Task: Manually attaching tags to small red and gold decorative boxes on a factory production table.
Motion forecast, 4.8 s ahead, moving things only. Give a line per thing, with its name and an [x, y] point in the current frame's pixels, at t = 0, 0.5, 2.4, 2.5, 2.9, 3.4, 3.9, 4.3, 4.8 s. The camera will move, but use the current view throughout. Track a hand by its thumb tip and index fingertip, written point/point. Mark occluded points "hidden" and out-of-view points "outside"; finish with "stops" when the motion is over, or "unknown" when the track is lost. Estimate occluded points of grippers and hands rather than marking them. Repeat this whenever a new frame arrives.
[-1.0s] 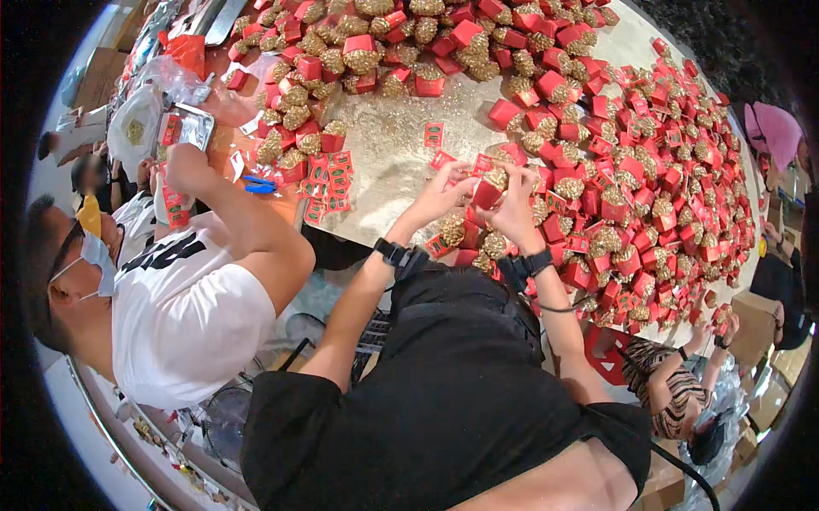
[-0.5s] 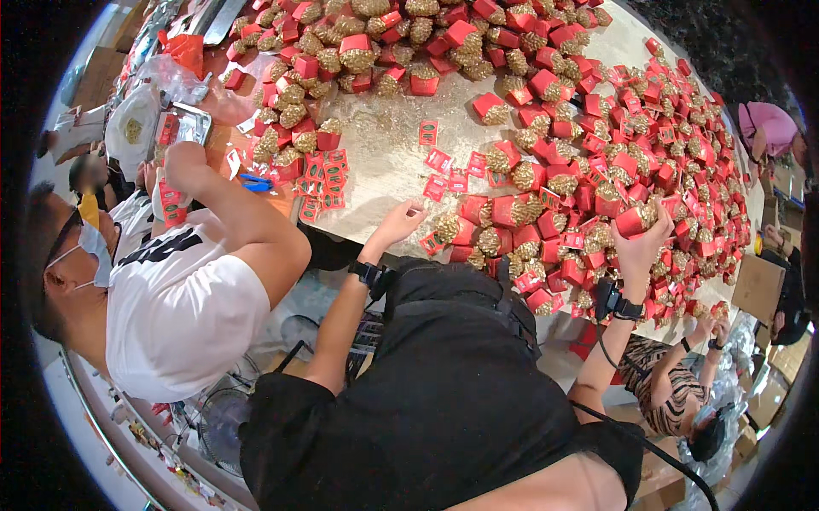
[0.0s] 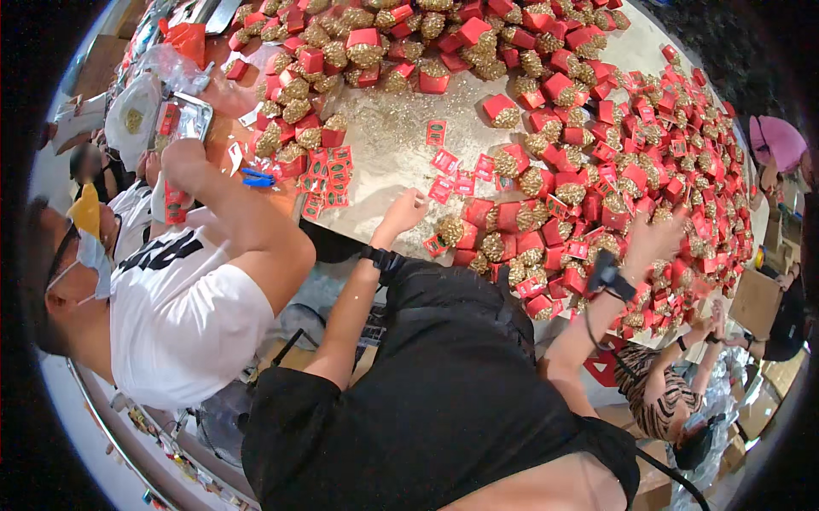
red box with gold glitter top: [502, 111] [486, 103] [462, 235] [462, 234] [470, 241] [493, 232] hidden hidden hidden
small red printed tag: [444, 161] [444, 161] [489, 217] [492, 217] [499, 225] [512, 210] hidden hidden hidden
small red and green tag: [435, 132] [435, 132] [435, 132] [435, 132] [435, 132] [435, 132] [435, 132] [467, 169] [516, 232]
left hand: [430, 202]/[424, 195] [440, 138]/[434, 137] [460, 223]/[450, 201] [459, 223]/[449, 201] [467, 242]/[452, 204] [482, 231]/[467, 190] [407, 233]/[393, 217] [434, 171]/[426, 161] [392, 51]/[365, 28]
right hand: [640, 206]/[675, 213] [478, 123]/[489, 97] [492, 230]/[492, 224] [492, 229]/[491, 225] [496, 233]/[496, 237] [508, 220]/[509, 221] [592, 228]/[598, 222] [441, 145]/[432, 131] [515, 233]/[514, 222]

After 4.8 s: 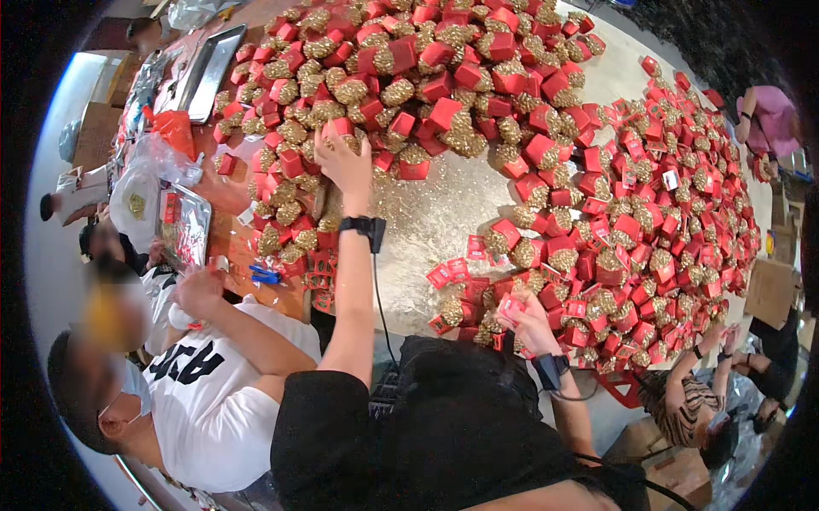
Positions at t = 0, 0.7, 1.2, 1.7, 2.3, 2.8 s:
red box with gold glitter top: [339, 135] [449, 290] [484, 315] [483, 331] [482, 340] [486, 333]
small red and green tag: [511, 309] [508, 292] [515, 303] [509, 316] [504, 317] [506, 306]
left hand: [367, 141]/[335, 123] [436, 273]/[445, 270] [483, 312]/[481, 282] [485, 334]/[483, 308] [479, 341]/[490, 322] [484, 337]/[481, 319]
right hand: [511, 308]/[509, 296] [516, 295]/[513, 291] [511, 298]/[513, 287] [509, 310]/[507, 304] [515, 318]/[506, 319] [501, 309]/[504, 312]

